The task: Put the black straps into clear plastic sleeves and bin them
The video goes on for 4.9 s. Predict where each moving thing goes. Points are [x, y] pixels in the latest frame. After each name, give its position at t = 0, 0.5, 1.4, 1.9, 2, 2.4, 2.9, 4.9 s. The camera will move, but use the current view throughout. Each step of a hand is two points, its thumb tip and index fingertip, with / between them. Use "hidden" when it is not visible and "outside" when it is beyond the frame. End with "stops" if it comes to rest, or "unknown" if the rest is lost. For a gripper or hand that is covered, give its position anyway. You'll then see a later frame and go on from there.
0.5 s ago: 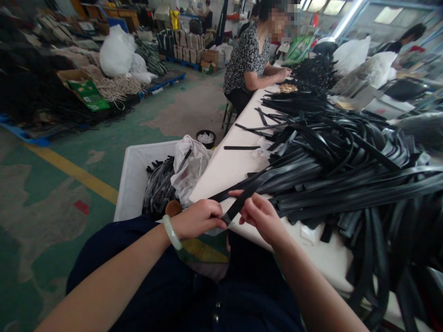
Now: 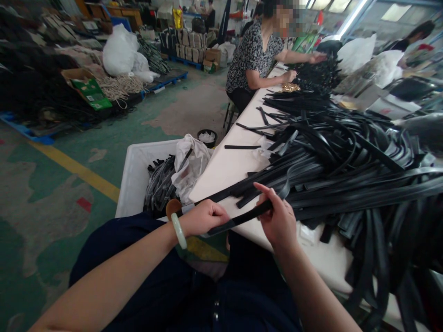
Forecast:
black strap: [260, 210] [255, 214] [266, 221] [241, 240] [262, 225] [251, 228] [239, 238] [140, 166]
clear plastic sleeve: [220, 228] [222, 235] [233, 237] [225, 253] [235, 245] [247, 225] [240, 235] [142, 169]
left hand: [233, 221]/[226, 232] [241, 220]/[235, 234] [245, 224]/[232, 237] [244, 227]/[253, 234] [240, 255]/[255, 249] [229, 229]/[224, 237] [240, 246]/[232, 256] [114, 220]/[116, 222]

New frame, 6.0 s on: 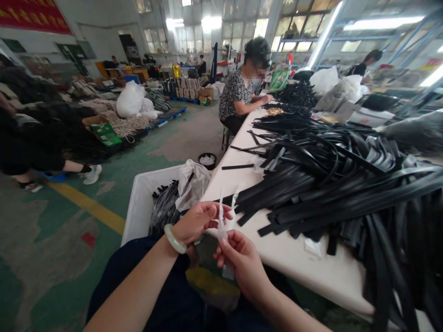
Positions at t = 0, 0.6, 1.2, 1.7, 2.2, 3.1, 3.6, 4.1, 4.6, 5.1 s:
black strap: hidden hidden hidden [312, 215] [277, 204] [229, 221] [234, 235] [239, 234] [248, 228] [246, 231]
clear plastic sleeve: [223, 231] [209, 236] [212, 229] [197, 250] [192, 249] [192, 263] [186, 283] [193, 283] [198, 282] [228, 249]
left hand: [223, 209]/[231, 213] [189, 186]/[183, 193] [166, 176]/[163, 183] [223, 221]/[208, 221] [224, 224]/[210, 224] [223, 230]/[218, 230] [223, 238]/[226, 237] [237, 243]/[233, 244] [236, 234]/[230, 244] [242, 236]/[234, 246]
right hand: [222, 237]/[224, 244] [230, 287]/[235, 296] [263, 273]/[272, 300] [282, 204]/[278, 196] [257, 205]/[254, 199] [251, 222]/[234, 217] unknown

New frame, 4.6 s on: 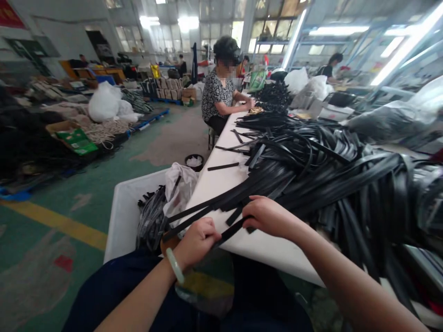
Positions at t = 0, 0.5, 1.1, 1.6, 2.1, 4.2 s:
black strap: [234, 229] [232, 231] [238, 231] [238, 225] [240, 224] [249, 214]
clear plastic sleeve: [186, 293] [215, 253] [213, 270] [226, 236] [225, 236] [241, 221]
left hand: [223, 237]/[217, 247] [229, 238]/[222, 249] [235, 237]/[244, 253] [230, 232]/[236, 245] [229, 232]/[235, 244] [218, 241]/[214, 250]
right hand: [236, 230]/[240, 229] [239, 231]/[247, 233] [244, 221]/[250, 226] [241, 217]/[248, 222] [244, 216]/[251, 222] unknown

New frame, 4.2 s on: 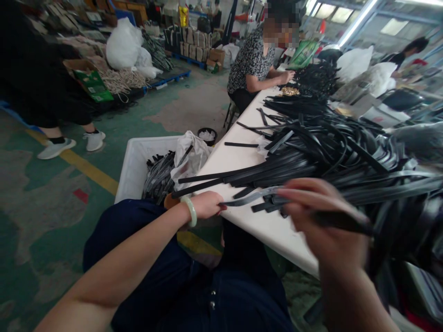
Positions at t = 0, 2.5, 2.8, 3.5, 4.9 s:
black strap: [260, 194] [155, 157] hidden hidden hidden
clear plastic sleeve: [248, 198] [154, 161] hidden hidden hidden
clear plastic sleeve: hidden hidden [259, 145] [254, 244] [223, 217]
left hand: [224, 210]/[218, 216] [126, 186]/[126, 188] [165, 163]/[168, 161] [255, 239]/[251, 237] [245, 201]/[233, 204]

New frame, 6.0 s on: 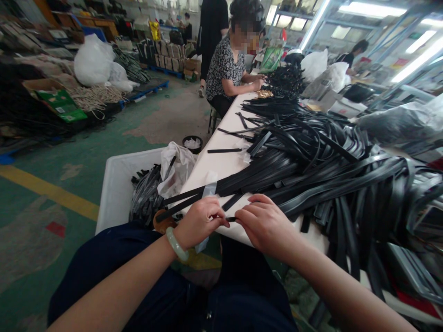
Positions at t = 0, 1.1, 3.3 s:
black strap: [232, 219] [240, 234] [263, 212]
clear plastic sleeve: [202, 243] [184, 227] [256, 214]
left hand: [231, 221]/[228, 228] [238, 231]/[235, 239] [223, 244]/[211, 250]
right hand: [240, 221]/[236, 226] [250, 237]/[256, 241] [267, 226]/[249, 210]

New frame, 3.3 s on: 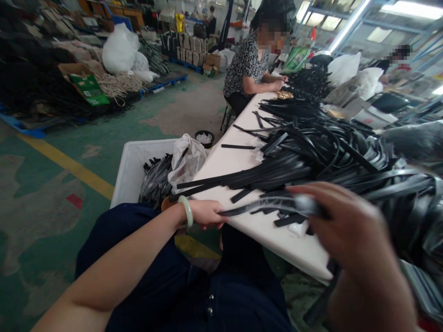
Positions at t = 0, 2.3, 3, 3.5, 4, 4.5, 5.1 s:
black strap: [273, 203] [141, 155] hidden hidden hidden hidden hidden
clear plastic sleeve: [267, 204] [138, 160] hidden hidden hidden hidden hidden
clear plastic sleeve: hidden hidden [227, 196] [213, 231] [248, 220] [238, 205] [225, 207]
left hand: [231, 228]/[219, 232] [124, 172]/[123, 170] [236, 185]/[231, 200] [243, 197]/[237, 197] [242, 243]/[243, 241] [244, 196]/[239, 203] [235, 199]/[233, 201]
right hand: [277, 215]/[261, 198] [202, 140]/[205, 135] [224, 217]/[219, 215] [202, 282]/[196, 274] [261, 197]/[253, 198] [233, 212]/[225, 218] [284, 195]/[283, 188]

